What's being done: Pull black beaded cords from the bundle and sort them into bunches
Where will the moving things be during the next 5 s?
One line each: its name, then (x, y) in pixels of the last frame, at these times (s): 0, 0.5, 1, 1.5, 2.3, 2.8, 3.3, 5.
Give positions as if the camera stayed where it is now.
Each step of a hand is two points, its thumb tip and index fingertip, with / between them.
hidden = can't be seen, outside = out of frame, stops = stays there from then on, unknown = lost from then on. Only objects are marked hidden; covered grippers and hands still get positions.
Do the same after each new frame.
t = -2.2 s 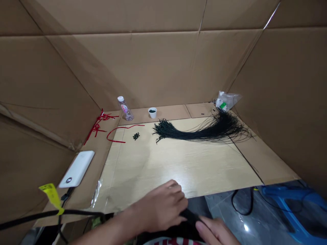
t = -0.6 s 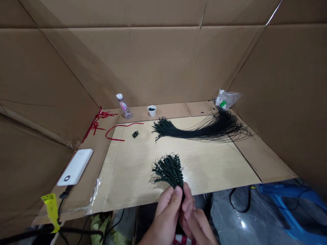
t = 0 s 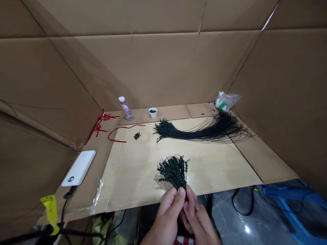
small bunch of black beaded cords: (176, 176) (172, 174) (174, 178) (177, 176) (183, 176) (183, 176) (180, 184) (183, 228)
left hand: (184, 187)/(192, 207) (179, 183)/(183, 207) (182, 187)/(185, 212) (184, 183)/(198, 206) (178, 181)/(179, 185) (170, 187)/(159, 179) (177, 192)/(184, 174) (189, 236)/(161, 243)
right hand: (184, 202)/(177, 222) (181, 207)/(181, 230) (190, 212)/(193, 240) (187, 212)/(179, 220) (191, 195)/(190, 221) (191, 193)/(194, 220) (187, 193)/(195, 216) (210, 229)/(223, 238)

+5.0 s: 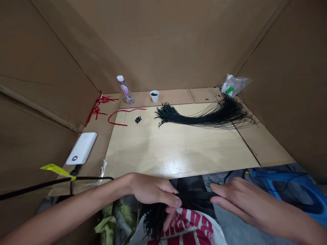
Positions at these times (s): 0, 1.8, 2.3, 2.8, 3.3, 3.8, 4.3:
small bunch of black beaded cords: (184, 200) hidden hidden hidden (208, 140) (197, 139) (193, 132)
single black beaded cord: hidden hidden hidden (160, 109) (162, 109) (169, 135) (171, 143)

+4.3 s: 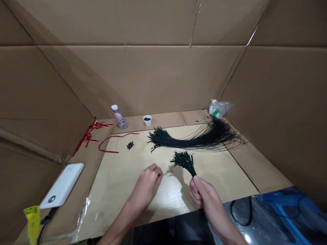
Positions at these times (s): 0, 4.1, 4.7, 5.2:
small bunch of black beaded cords: (186, 163) (187, 170) (185, 134) (166, 148)
single black beaded cord: hidden hidden (163, 133) (172, 160)
left hand: (161, 175)/(164, 180) (159, 135)/(162, 134) (162, 133)/(163, 136) (170, 168)/(171, 171)
right hand: (195, 175)/(195, 194) (199, 170)/(205, 189) (189, 135)/(190, 147) (172, 154)/(173, 165)

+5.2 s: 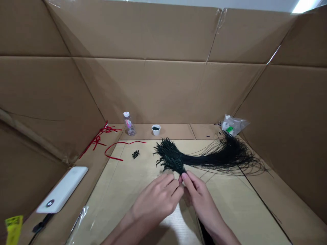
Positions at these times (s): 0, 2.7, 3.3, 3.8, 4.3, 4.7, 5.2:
small bunch of black beaded cords: (176, 164) (177, 225) (188, 199) (178, 200) (179, 202) (177, 211) (181, 218)
left hand: (179, 189)/(179, 192) (172, 221)/(183, 219) (169, 203)/(167, 216) (189, 215)/(193, 221) (182, 217)/(185, 241) (183, 230)/outside (200, 238)/(199, 224)

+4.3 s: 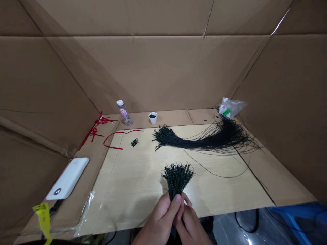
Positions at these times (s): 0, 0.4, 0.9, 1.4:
small bunch of black beaded cords: (177, 182) (175, 189) (178, 194) (177, 196)
left hand: (179, 193)/(183, 211) (180, 204)/(182, 227) (195, 208)/(194, 197) (191, 209)/(184, 198)
right hand: (170, 218)/(166, 200) (199, 186)/(182, 177) (175, 186)/(169, 176) (175, 240)/(173, 208)

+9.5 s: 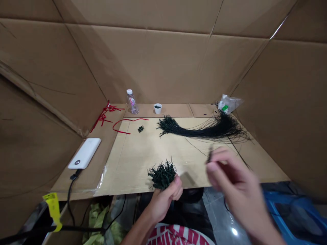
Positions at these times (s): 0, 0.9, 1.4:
small bunch of black beaded cords: (165, 177) (155, 172) (148, 167)
thin black tie cord: (210, 155) (172, 187) (166, 189)
left hand: (179, 176)/(171, 193) (173, 169)/(169, 181) (163, 159)/(160, 180)
right hand: (202, 164)/(203, 173) (174, 191)/(175, 176) (175, 201)/(171, 207)

